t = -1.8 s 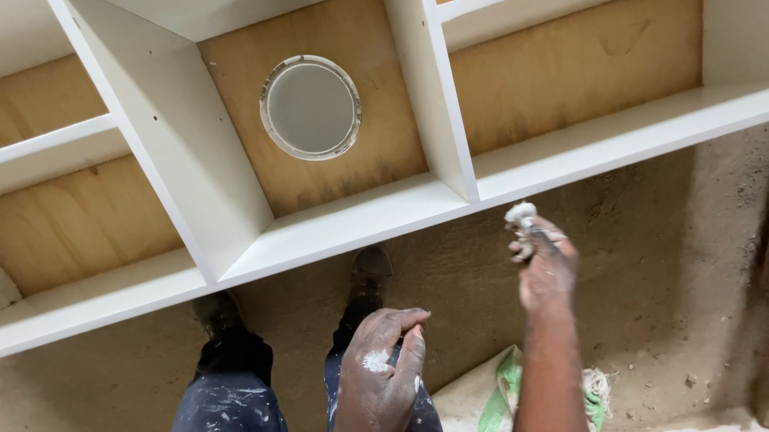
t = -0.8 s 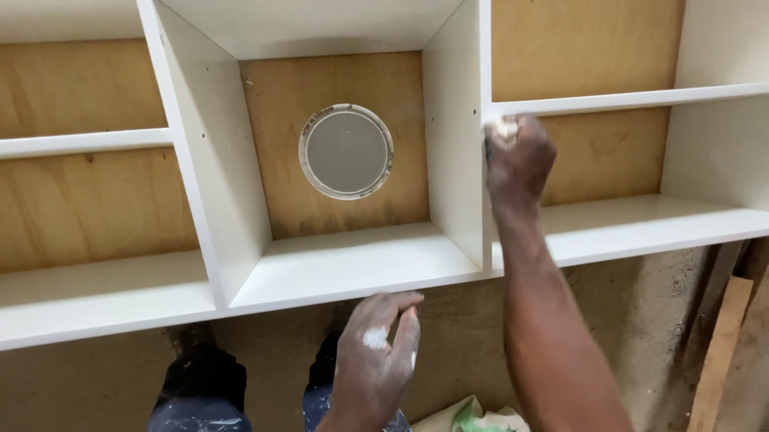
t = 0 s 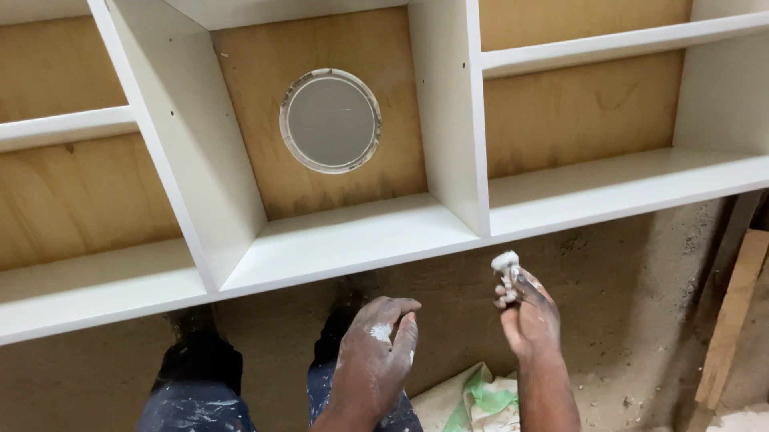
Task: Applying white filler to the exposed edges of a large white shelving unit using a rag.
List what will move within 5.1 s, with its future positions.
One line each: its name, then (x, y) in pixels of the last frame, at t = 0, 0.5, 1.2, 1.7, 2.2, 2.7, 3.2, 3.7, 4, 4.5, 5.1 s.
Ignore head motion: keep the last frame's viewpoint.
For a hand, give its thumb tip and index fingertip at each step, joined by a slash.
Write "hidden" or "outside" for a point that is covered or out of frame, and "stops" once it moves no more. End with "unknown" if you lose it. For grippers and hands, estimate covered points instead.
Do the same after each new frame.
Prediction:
white filler-soaked rag: (506, 272) (397, 276) (211, 316) outside (123, 341) (251, 222) (342, 143) (354, 113) (362, 106) (342, 150) (237, 207)
green and white paint can: (330, 121) (330, 121) (330, 121) (330, 121) (330, 121) (330, 121) (330, 121) (330, 121) (330, 121) (329, 121) (259, 171)
left hand: (408, 318)/(420, 309) (323, 380)/(342, 363) outside outside outside (115, 360)/(150, 338) (289, 189)/(296, 180) (299, 200)/(296, 190) (285, 147)/(274, 143) (316, 168)/(320, 175) (235, 279)/(260, 234)
right hand: (514, 274)/(511, 268) (398, 279)/(400, 272) (195, 314)/(213, 307) outside (107, 343)/(144, 316) (247, 224)/(267, 209) (339, 147)/(349, 139) (350, 117)/(362, 105) (355, 113)/(365, 102) (336, 157)/(350, 145) (227, 232)/(268, 185)

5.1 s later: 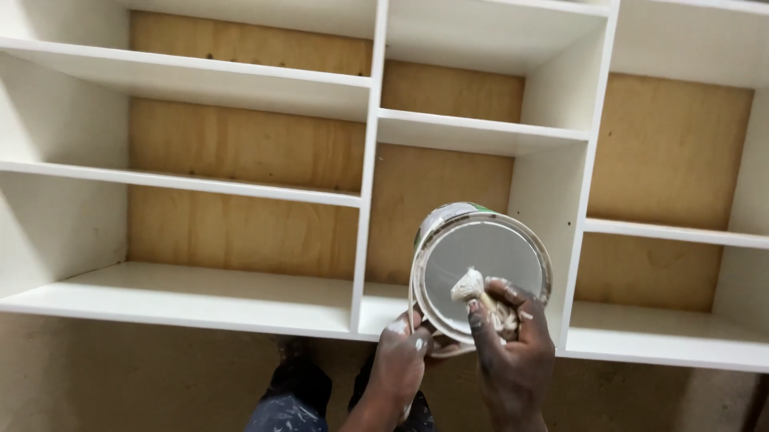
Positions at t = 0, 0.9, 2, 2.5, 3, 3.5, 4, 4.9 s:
white filler-soaked rag: (476, 294) (144, 291) (212, 244) (229, 245) (243, 246) (204, 253) (219, 258) (205, 251)
green and white paint can: (478, 274) (142, 275) (222, 241) stops
left hand: (436, 333)/(451, 307) (86, 316)/(134, 297) (106, 288)/(125, 268) (106, 267)/(121, 252) (115, 262)/(133, 251) (128, 257)/(147, 250) stops
right hand: (474, 308)/(492, 286) (134, 303)/(163, 281) (205, 245)/(215, 245) (255, 232)/(257, 237) (250, 245)/(247, 245) (206, 252)/(206, 246) (226, 251)/(222, 253) (209, 247)/(205, 250)

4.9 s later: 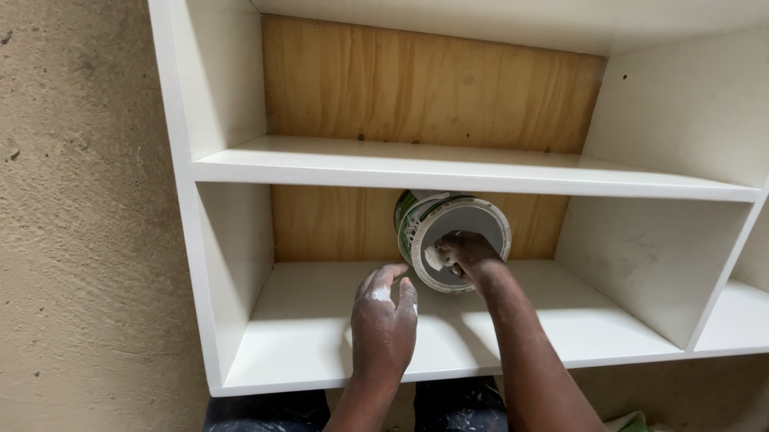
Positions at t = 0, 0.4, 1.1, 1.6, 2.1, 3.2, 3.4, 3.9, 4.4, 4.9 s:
white filler-soaked rag: (437, 256) (440, 264) outside (641, 202) outside (469, 202) (682, 210) (417, 198) (703, 219) (763, 200)
left hand: (403, 283)/(406, 269) (409, 275)/(416, 263) (538, 296)/(520, 239) (530, 290)/(510, 246) (534, 287)/(517, 246) (498, 279)/(500, 246) (495, 276)/(478, 241) (429, 274)/(440, 272) (472, 277)/(463, 250) (489, 283)/(479, 251)
right hand: (441, 248)/(438, 254) (435, 253)/(428, 255) outside (642, 196)/(653, 190) outside (477, 202)/(483, 191) (657, 196)/(680, 189) (426, 204)/(434, 189) (702, 224)/(694, 212) (737, 194)/(762, 192)

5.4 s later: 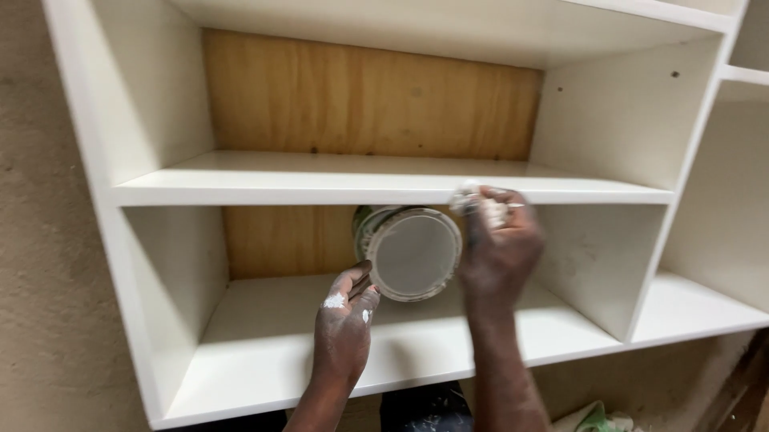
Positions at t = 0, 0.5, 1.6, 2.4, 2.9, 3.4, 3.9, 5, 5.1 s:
white filler-soaked rag: (478, 203) (293, 219) (354, 208) (569, 236) (422, 230) (412, 233) (400, 269) stops
left hand: (373, 289)/(371, 265) (306, 299)/(311, 279) (282, 303)/(294, 280) (350, 309)/(358, 282) (364, 309)/(368, 282) (342, 299)/(345, 275) (295, 289)/(302, 266) (312, 280)/(318, 259) (316, 284)/(321, 261)
right hand: (471, 193)/(480, 192) (284, 208)/(286, 205) (340, 208)/(349, 217) (564, 235)/(581, 237) (412, 233)/(411, 236) (414, 238)/(418, 236) (403, 270)/(395, 258) (404, 269)/(398, 274) (401, 268)/(396, 273)

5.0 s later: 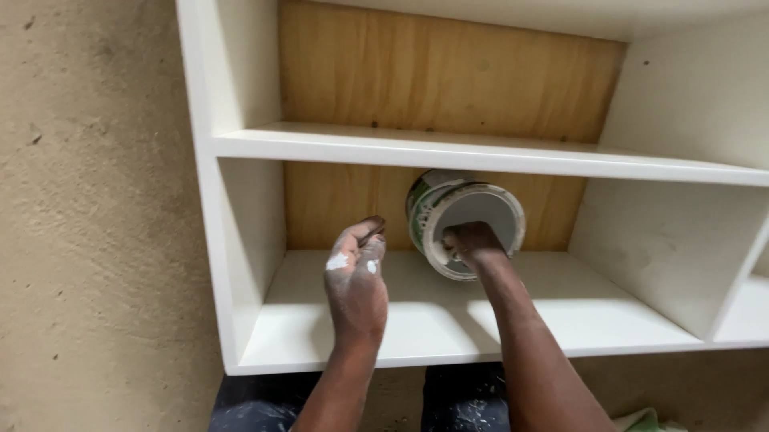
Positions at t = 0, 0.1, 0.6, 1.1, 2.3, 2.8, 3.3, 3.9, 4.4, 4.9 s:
white filler-soaked rag: (451, 248) (451, 248) (731, 249) outside (580, 185) outside (747, 283) outside (747, 300) outside
left hand: (376, 242)/(380, 223) (381, 245)/(384, 224) (562, 317)/(563, 291) (661, 294)/(649, 269) (576, 298)/(584, 285) (668, 300)/(663, 283) (706, 298)/(700, 281) (730, 294)/(720, 273) (753, 310)/(742, 290) (766, 301)/(752, 276)
right hand: (456, 245)/(448, 251) (453, 243)/(447, 248) (759, 257)/(733, 235) outside (589, 185)/(587, 179) outside (744, 277)/(746, 281) outside (745, 291)/(740, 299) outside

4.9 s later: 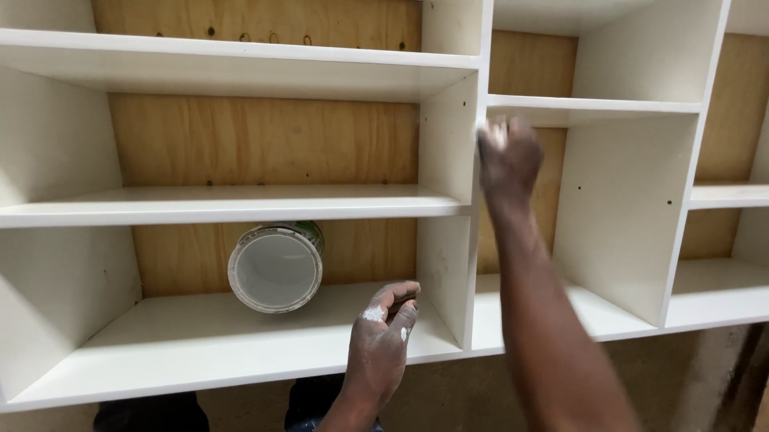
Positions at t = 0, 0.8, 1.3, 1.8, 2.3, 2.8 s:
white filler-soaked rag: (491, 132) (484, 293) (478, 254) (358, 206) (132, 212) (183, 333)
left hand: (411, 309)/(420, 289) (410, 329)/(419, 311) (399, 346)/(408, 327) (299, 333)/(313, 314) (116, 337)/(134, 316) (81, 361)/(104, 340)
right hand: (483, 129)/(493, 141) (491, 293)/(485, 289) (474, 251)/(480, 246) (356, 199)/(362, 207) (122, 212)/(142, 216) (191, 333)/(191, 319)

